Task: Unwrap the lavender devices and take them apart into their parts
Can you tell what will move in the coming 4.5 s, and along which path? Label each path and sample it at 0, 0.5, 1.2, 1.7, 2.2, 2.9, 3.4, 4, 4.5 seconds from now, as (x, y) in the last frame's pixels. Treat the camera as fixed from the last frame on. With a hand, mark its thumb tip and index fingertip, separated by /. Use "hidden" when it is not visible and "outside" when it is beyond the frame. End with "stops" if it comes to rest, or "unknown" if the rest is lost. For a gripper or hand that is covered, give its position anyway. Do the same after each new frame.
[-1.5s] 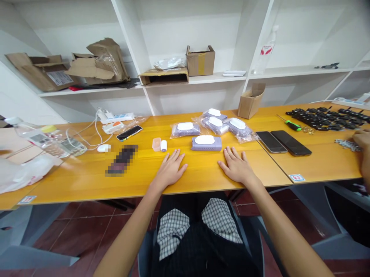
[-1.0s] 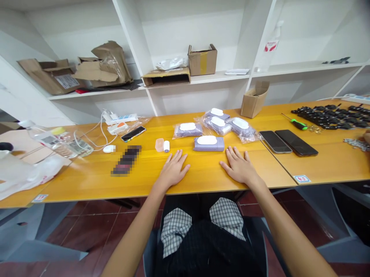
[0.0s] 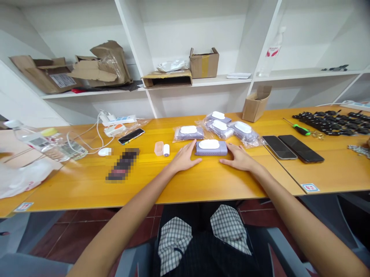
lavender device body with white oval top: (209, 147) (207, 148) (210, 152) (210, 152) stops
lavender end cap: (224, 148) (222, 147) (227, 150) (227, 151) (228, 152) stops
left hand: (200, 159)/(196, 140) (199, 160)/(199, 143) (199, 163)/(201, 145) (199, 163)/(200, 143) (200, 163)/(201, 143) (201, 165)/(202, 144) (200, 165)/(201, 143) (199, 156)/(200, 147) (200, 165)/(204, 147)
right hand: (220, 159)/(221, 143) (221, 150)/(220, 143) (225, 149)/(225, 142) (226, 151)/(224, 143) (227, 153)/(223, 143) (227, 155)/(223, 146) stops

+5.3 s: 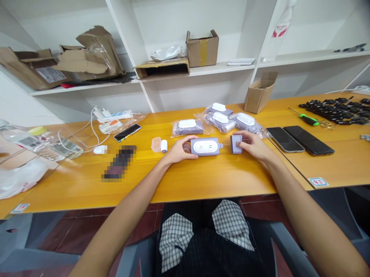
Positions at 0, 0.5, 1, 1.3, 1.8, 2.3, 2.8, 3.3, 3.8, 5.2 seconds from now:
lavender device body with white oval top: (205, 147) (204, 147) (203, 149) (210, 157) (212, 167) stops
lavender end cap: (236, 144) (242, 141) (247, 139) (241, 139) (231, 143) (223, 144) (222, 144) (222, 144) (222, 144) (225, 143)
metal coil spring: (225, 145) (228, 143) (231, 138) (225, 138) (214, 142) (207, 146) stops
small lavender plate: hidden hidden (218, 139) (213, 137) (203, 142) (195, 145) stops
left hand: (198, 158)/(198, 139) (197, 157)/(197, 139) (196, 159)/(196, 142) (200, 168)/(203, 148) (200, 151)/(201, 149) (194, 148)/(196, 140) (189, 150)/(189, 142) (189, 150)/(189, 141) (188, 151)/(190, 138) (195, 153)/(198, 143)
right hand: (235, 144)/(232, 136) (242, 138)/(240, 132) (248, 135)/(246, 131) (242, 137)/(240, 131) (232, 140)/(230, 135) (231, 137)/(225, 134) (230, 146)/(228, 138) (225, 147)/(221, 138) stops

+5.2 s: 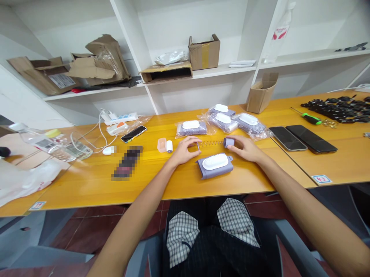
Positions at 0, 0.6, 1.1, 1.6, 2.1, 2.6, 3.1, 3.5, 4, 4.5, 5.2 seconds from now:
lavender end cap: (229, 142) (228, 143) (228, 143) (216, 138) (219, 142) (219, 140) (220, 141) (221, 140) (220, 140) (220, 139) (218, 141)
metal coil spring: (212, 144) (211, 146) (204, 138) (202, 141) (205, 143) (206, 141) (206, 143) (206, 139) (208, 139) (202, 140) (196, 149)
small lavender plate: (198, 145) (197, 150) (190, 148) (190, 145) (193, 144) (194, 143) (196, 145) (194, 141) (193, 147) (190, 147) (188, 147)
left hand: (200, 152)/(202, 142) (200, 156)/(198, 151) (192, 152)/(190, 148) (192, 151)/(193, 146) (199, 152)/(197, 142) (200, 152)/(197, 140) (201, 152)/(199, 140) (199, 145)/(198, 139) (198, 151)/(194, 148) (193, 152)/(193, 148) (191, 150)/(191, 148)
right hand: (227, 147)/(225, 137) (228, 152)/(223, 142) (227, 152)/(230, 143) (218, 146)/(215, 136) (216, 146)/(213, 140) (219, 143)/(218, 143) (223, 141)/(222, 142) (225, 139)/(224, 141) (221, 143)/(224, 144) (211, 144)/(218, 144) (209, 134)/(214, 138)

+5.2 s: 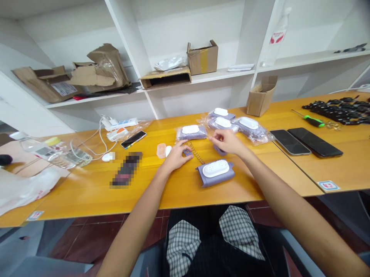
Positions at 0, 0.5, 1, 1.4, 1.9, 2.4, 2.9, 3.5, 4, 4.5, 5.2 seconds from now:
lavender end cap: (219, 147) (212, 150) (202, 150) (201, 149) stops
metal coil spring: (196, 155) (200, 159) (195, 159) (191, 160) hidden hidden hidden (182, 157) stops
left hand: (192, 156)/(191, 153) (195, 154)/(198, 150) (194, 154)/(195, 152) (192, 153)/(194, 152) (191, 153)/(193, 151) (191, 152)/(192, 151) (189, 151)/(191, 151) (190, 167)/(193, 163) (189, 175)/(189, 165) (194, 180)/(191, 166) (194, 179)/(191, 165)
right hand: (209, 139)/(215, 143) (213, 148)/(211, 146) (203, 149)/(202, 149) (203, 149)/(200, 145) (203, 151)/(199, 144) (202, 153)/(200, 144) (202, 153)/(199, 146) (232, 161)/(227, 152) (233, 171)/(233, 157) stops

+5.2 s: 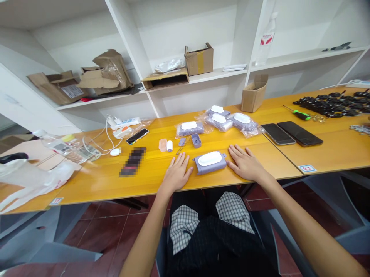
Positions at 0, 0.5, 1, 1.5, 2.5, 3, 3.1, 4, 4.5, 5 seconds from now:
left hand: (192, 168)/(190, 157) (191, 164)/(193, 155) (205, 174)/(198, 154) (205, 175)/(199, 157) (200, 170)/(198, 158) (199, 173)/(197, 162) stops
right hand: (226, 161)/(226, 149) (226, 161)/(226, 149) (227, 162)/(226, 149) (218, 165)/(217, 146) (217, 171)/(216, 151) (218, 171)/(216, 151) (218, 171)/(216, 151) (218, 171)/(214, 154) stops

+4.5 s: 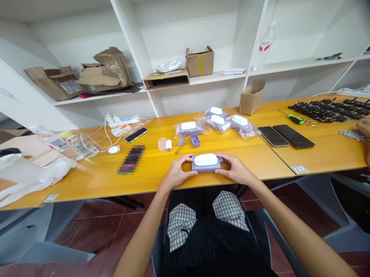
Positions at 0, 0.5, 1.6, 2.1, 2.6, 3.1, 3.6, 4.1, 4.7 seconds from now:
lavender device body with white oval top: (206, 162) (207, 161) (208, 165) (209, 163) (210, 163) (211, 162) (212, 155) (206, 160) (207, 158)
left hand: (197, 172)/(195, 162) (199, 172)/(196, 163) (203, 176)/(204, 166) (206, 173)/(205, 161) (210, 172)/(211, 152) (209, 172)/(210, 153) (202, 158)/(202, 147) (202, 161)/(203, 149) (214, 174)/(204, 147)
right hand: (215, 170)/(212, 155) (216, 169)/(212, 155) (208, 173)/(208, 152) (208, 173)/(211, 143) (211, 171)/(212, 142) (212, 170)/(208, 142) (213, 158)/(217, 141) (215, 163)/(210, 148) (209, 147)/(202, 147)

